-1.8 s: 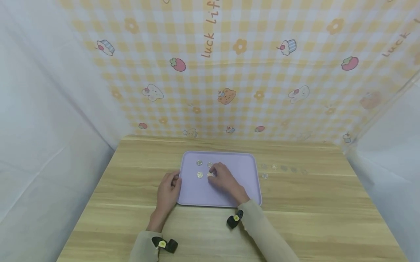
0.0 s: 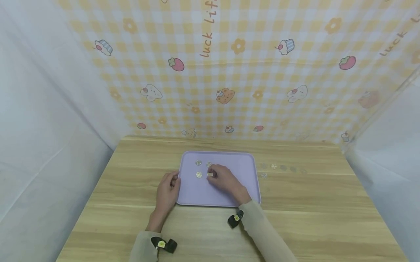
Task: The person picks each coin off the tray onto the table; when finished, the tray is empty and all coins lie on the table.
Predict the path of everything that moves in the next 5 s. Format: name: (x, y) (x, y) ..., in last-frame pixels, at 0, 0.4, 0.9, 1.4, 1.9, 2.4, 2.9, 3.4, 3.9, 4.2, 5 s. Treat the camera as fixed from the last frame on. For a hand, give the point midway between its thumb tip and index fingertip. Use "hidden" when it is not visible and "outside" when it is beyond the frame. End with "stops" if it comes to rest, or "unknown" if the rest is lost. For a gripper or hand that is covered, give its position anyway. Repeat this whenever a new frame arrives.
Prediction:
silver coin: (210, 175) (211, 175) (211, 176) (212, 176) (211, 174) (216, 173) (228, 172) (238, 170) (248, 170) (258, 170) (270, 171)
right hand: (206, 177) (206, 178) (206, 178) (207, 178) (208, 175) (213, 175) (225, 174) (235, 172) (246, 172) (256, 172) (268, 172)

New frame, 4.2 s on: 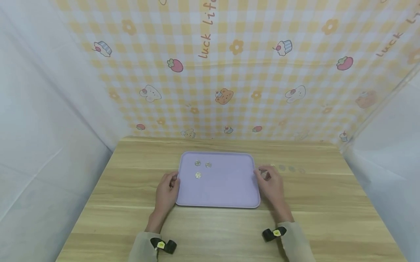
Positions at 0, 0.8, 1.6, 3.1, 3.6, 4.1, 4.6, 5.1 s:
silver coin: (257, 170) (269, 171) (272, 174) (273, 175) (273, 175) (272, 175) hidden hidden
right hand: (255, 172) (267, 172) (270, 174) (270, 175) (270, 175) (271, 175) stops

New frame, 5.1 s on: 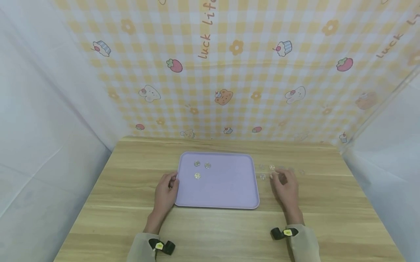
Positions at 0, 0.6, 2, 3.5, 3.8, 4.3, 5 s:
right hand: (273, 174) (273, 173) (263, 173) (224, 164) (216, 164) (205, 167) (203, 166)

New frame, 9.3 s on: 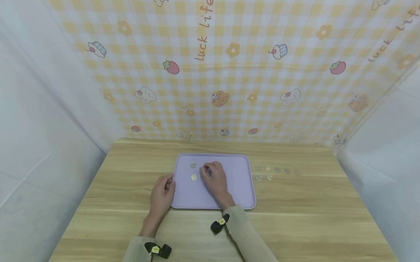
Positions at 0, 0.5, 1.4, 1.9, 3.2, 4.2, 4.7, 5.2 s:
silver coin: (203, 167) (203, 166) (213, 168) (219, 166) (270, 172) (278, 177) stops
right hand: (200, 168) (200, 168) (210, 169) (217, 168) (269, 173) (276, 178) stops

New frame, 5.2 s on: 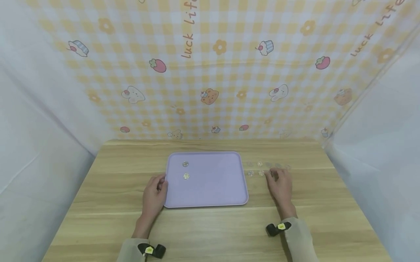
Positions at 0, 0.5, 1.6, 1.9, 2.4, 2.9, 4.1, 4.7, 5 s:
right hand: (267, 173) (268, 172) (255, 170) (248, 170) (237, 170) (215, 171) (181, 173) (183, 176) (184, 177)

